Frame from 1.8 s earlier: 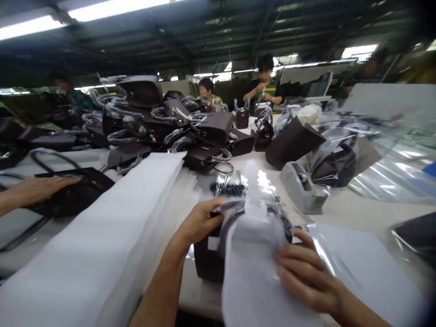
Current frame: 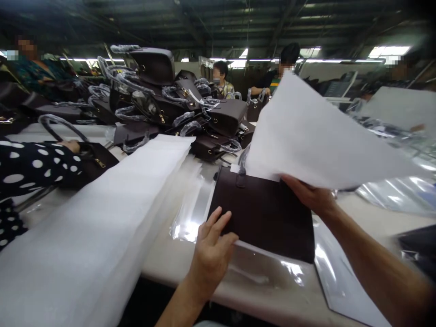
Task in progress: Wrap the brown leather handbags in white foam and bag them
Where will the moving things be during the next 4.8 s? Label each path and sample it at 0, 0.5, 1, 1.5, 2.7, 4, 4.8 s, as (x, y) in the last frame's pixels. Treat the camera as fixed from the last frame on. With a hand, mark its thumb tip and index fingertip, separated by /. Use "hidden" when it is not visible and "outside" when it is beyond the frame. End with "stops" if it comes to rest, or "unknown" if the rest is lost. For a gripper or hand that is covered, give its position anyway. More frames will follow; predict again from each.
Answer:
brown leather handbag: (262, 213) (259, 224) (255, 217) (257, 219) (255, 222) (255, 221) (260, 219)
white foam sheet: hidden (263, 182) (264, 182) (265, 166) (267, 207) (266, 218) (270, 221)
left hand: (228, 241)/(237, 241) (230, 235)/(232, 233) (227, 223)/(228, 217) (259, 231)/(263, 231) (258, 229)/(264, 211) (255, 229)/(256, 225) (265, 187)/(266, 187)

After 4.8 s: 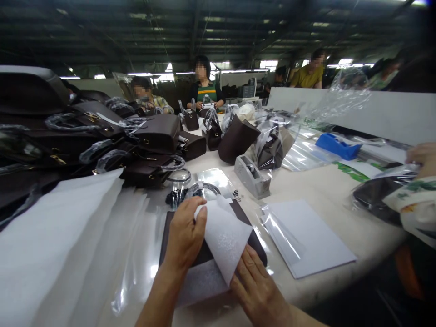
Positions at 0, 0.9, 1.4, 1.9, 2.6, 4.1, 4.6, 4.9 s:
brown leather handbag: (211, 245) (214, 237) (210, 246) (214, 241) (219, 245) hidden hidden hidden
white foam sheet: (221, 241) (212, 234) (208, 244) (211, 241) (218, 243) hidden hidden hidden
piece of clear tape: hidden hidden hidden hidden hidden (264, 170) (266, 195) (265, 196)
left hand: (204, 209)/(207, 205) (222, 278)/(218, 258) (234, 268)/(241, 245) (240, 260)/(248, 244) (249, 269)/(253, 253) unknown
right hand: (238, 283)/(227, 273) (239, 273)/(224, 255) (266, 268)/(268, 244) (254, 253)/(255, 249) (259, 247)/(257, 247) (267, 168)/(266, 171) (271, 189)/(270, 192) (270, 189)/(269, 192)

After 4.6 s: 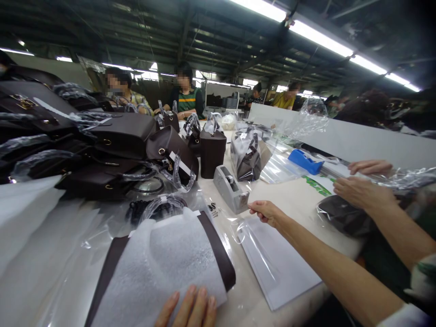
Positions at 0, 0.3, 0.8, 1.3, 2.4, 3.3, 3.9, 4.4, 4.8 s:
brown leather handbag: hidden hidden (165, 287) (165, 289) (163, 292) (167, 291) (164, 295) (160, 302) (162, 291)
white foam sheet: hidden hidden (163, 283) (163, 286) (161, 288) (164, 283) (159, 288) (155, 297) (163, 289)
piece of clear tape: (244, 210) (244, 211) (228, 289) (214, 319) (205, 319) (210, 316) hidden hidden hidden
right hand: (249, 204)/(248, 206) (248, 204)/(247, 207) (235, 274)/(237, 285) (218, 318)/(215, 316) (211, 316)/(220, 314) (209, 321)/outside (191, 310)/(188, 291) outside/(103, 300) (144, 287)/(120, 265)

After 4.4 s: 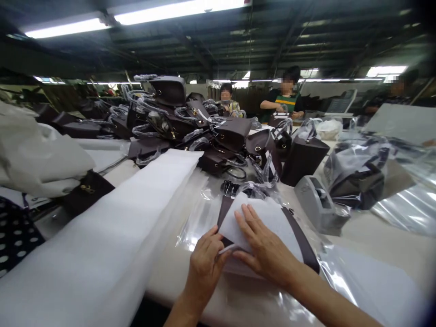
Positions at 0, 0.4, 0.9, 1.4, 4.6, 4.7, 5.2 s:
piece of clear tape: hidden hidden hidden hidden (338, 231) (337, 235) (249, 258)
left hand: (228, 252)/(227, 256) (241, 240)/(235, 245) (235, 232)/(236, 237) (231, 233)/(230, 222) (235, 249)/(233, 237) (236, 249)/(235, 235) (236, 252)/(234, 227)
right hand: (241, 251)/(237, 216) (255, 224)/(243, 204) (256, 250)/(237, 228) (255, 257)/(233, 238) (345, 223)/(342, 227) (351, 224)/(351, 230) (255, 252)/(255, 263)

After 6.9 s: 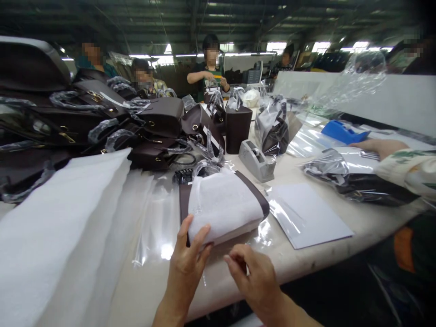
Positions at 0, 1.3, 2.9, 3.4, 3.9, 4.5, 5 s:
brown leather handbag: (222, 207) (225, 208) (217, 220) (224, 216) (239, 225) (236, 224) (228, 218)
white foam sheet: (223, 207) (227, 207) (210, 227) (220, 223) (231, 229) (226, 229) (220, 226)
left hand: (205, 242)/(208, 228) (182, 226)/(176, 214) (198, 223)/(184, 212) (192, 216)/(188, 205) (201, 212)/(179, 186) (198, 207)/(184, 190) (190, 207)/(178, 191)
right hand: (229, 255)/(228, 253) (252, 193)/(254, 178) (209, 208)/(218, 212) (220, 214)/(208, 213) (219, 207)/(218, 213) (220, 211)/(220, 213) (216, 193)/(227, 203)

